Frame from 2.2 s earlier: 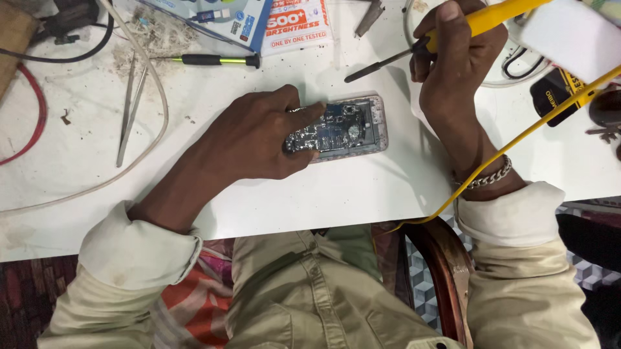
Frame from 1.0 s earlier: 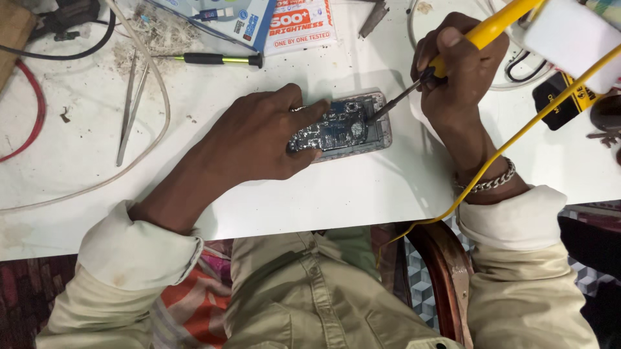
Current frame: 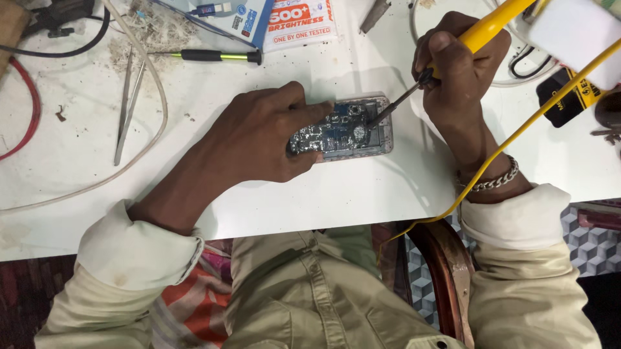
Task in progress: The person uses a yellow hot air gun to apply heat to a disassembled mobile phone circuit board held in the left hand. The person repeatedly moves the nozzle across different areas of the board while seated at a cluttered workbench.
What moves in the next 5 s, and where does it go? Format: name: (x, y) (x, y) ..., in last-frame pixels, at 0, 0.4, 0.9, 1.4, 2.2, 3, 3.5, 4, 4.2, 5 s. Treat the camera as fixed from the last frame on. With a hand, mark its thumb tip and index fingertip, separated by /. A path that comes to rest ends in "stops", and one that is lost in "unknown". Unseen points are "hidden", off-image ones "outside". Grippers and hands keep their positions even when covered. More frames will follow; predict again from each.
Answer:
yellow soldering iron: (475, 39) (471, 42) (470, 44) (468, 47) (473, 40) (462, 47) (450, 49) (460, 65) (463, 59) (452, 69)
right hand: (443, 38)/(432, 72) (438, 43)/(433, 76) (431, 44)/(426, 71) (432, 50)/(428, 70) (439, 29)/(433, 63) (422, 37)/(422, 69) (408, 38)/(412, 74) (411, 50)/(418, 78) (419, 46)/(421, 76) (402, 77)/(407, 96)

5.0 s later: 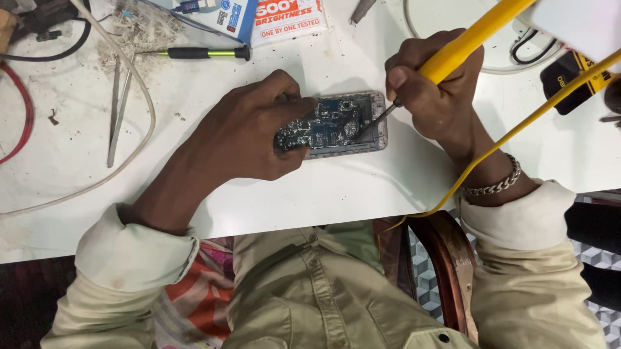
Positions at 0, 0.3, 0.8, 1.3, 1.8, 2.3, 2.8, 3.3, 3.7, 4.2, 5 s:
yellow soldering iron: (449, 58) (447, 63) (442, 57) (475, 30) (475, 30) (484, 29) (483, 30) (481, 29) (481, 30) stops
right hand: (397, 68)/(403, 88) (390, 71)/(402, 91) (387, 65)/(397, 88) (443, 26)/(443, 33) (431, 27)/(425, 64) (430, 27)/(424, 60) (433, 31)/(425, 64) (431, 29)/(429, 63) (432, 32)/(427, 61) (434, 33)/(440, 69) (429, 28)/(426, 62)

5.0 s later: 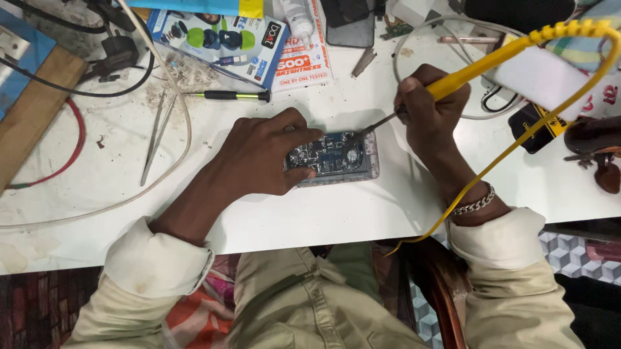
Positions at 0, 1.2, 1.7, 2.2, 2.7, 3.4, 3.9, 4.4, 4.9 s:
left hand: (307, 178)/(319, 138) (309, 179)/(318, 145) (308, 179)/(318, 141) (306, 178)/(317, 139) (309, 187)/(318, 139) (310, 194)/(323, 129) (308, 187)/(318, 133) (310, 184)/(316, 137) (309, 178)/(317, 126)
right hand: (408, 80)/(408, 105) (394, 81)/(392, 106) (395, 79)/(389, 105) (398, 80)/(391, 106) (399, 80)/(391, 106) (397, 80)/(390, 105) (398, 80)/(390, 106) stops

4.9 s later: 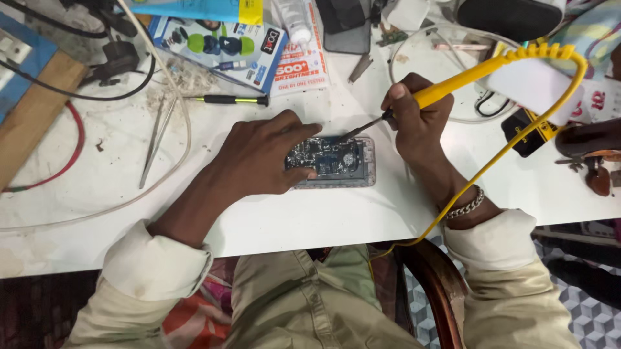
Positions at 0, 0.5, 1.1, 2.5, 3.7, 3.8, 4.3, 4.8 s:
left hand: (309, 180)/(317, 129) (312, 178)/(316, 136) (313, 167)/(309, 133) (309, 179)/(315, 133) (304, 186)/(316, 146) (306, 187)/(317, 145) (307, 186)/(317, 143) (311, 184)/(316, 145)

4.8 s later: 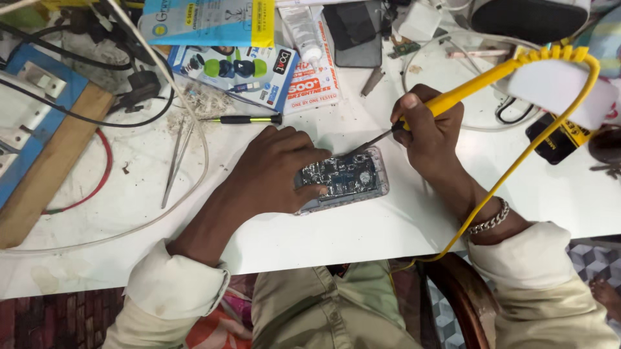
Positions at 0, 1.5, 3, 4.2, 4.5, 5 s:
yellow soldering iron: (448, 100) (456, 99) (452, 104) (457, 98) (459, 98) (468, 96)
disassembled phone with blue circuit board: (341, 177) (338, 160) (334, 160) stops
left hand: (321, 197)/(326, 158) (320, 196)/(326, 151) (317, 190)/(313, 140) (318, 178)/(311, 143) (315, 181)/(313, 147) (315, 186)/(316, 142)
right hand: (409, 94)/(399, 122) (418, 91)/(402, 117) (415, 98)/(402, 117) (421, 90)/(405, 114) (423, 89)/(407, 112) (440, 84)/(417, 110)

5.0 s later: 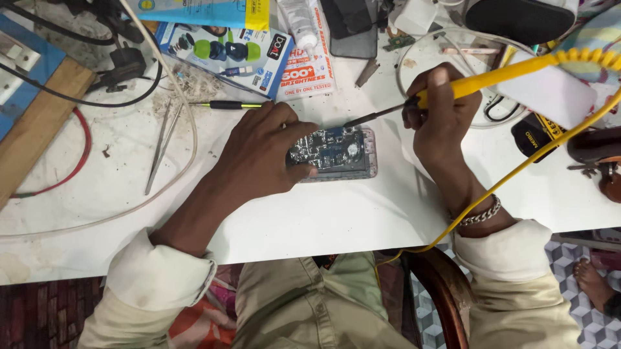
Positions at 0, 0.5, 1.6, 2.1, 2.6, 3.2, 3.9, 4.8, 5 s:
yellow soldering iron: (469, 85) (482, 90) (471, 83) (458, 96) (453, 99) (450, 100) (451, 108) stops
left hand: (310, 175)/(313, 130) (305, 157)/(311, 129) (307, 156)/(316, 130) (315, 175)/(315, 126) (309, 182)/(320, 129) (309, 185)/(319, 140) (311, 186)/(320, 147) (313, 183)/(316, 144) (313, 182)/(316, 143)
right hand: (441, 71)/(417, 99) (458, 70)/(433, 98) (430, 73)/(417, 100) (421, 88)/(411, 120) (416, 95)/(404, 121) (410, 95)/(399, 120) (431, 109)/(397, 120) (427, 116)/(396, 124) (426, 118)/(395, 124)

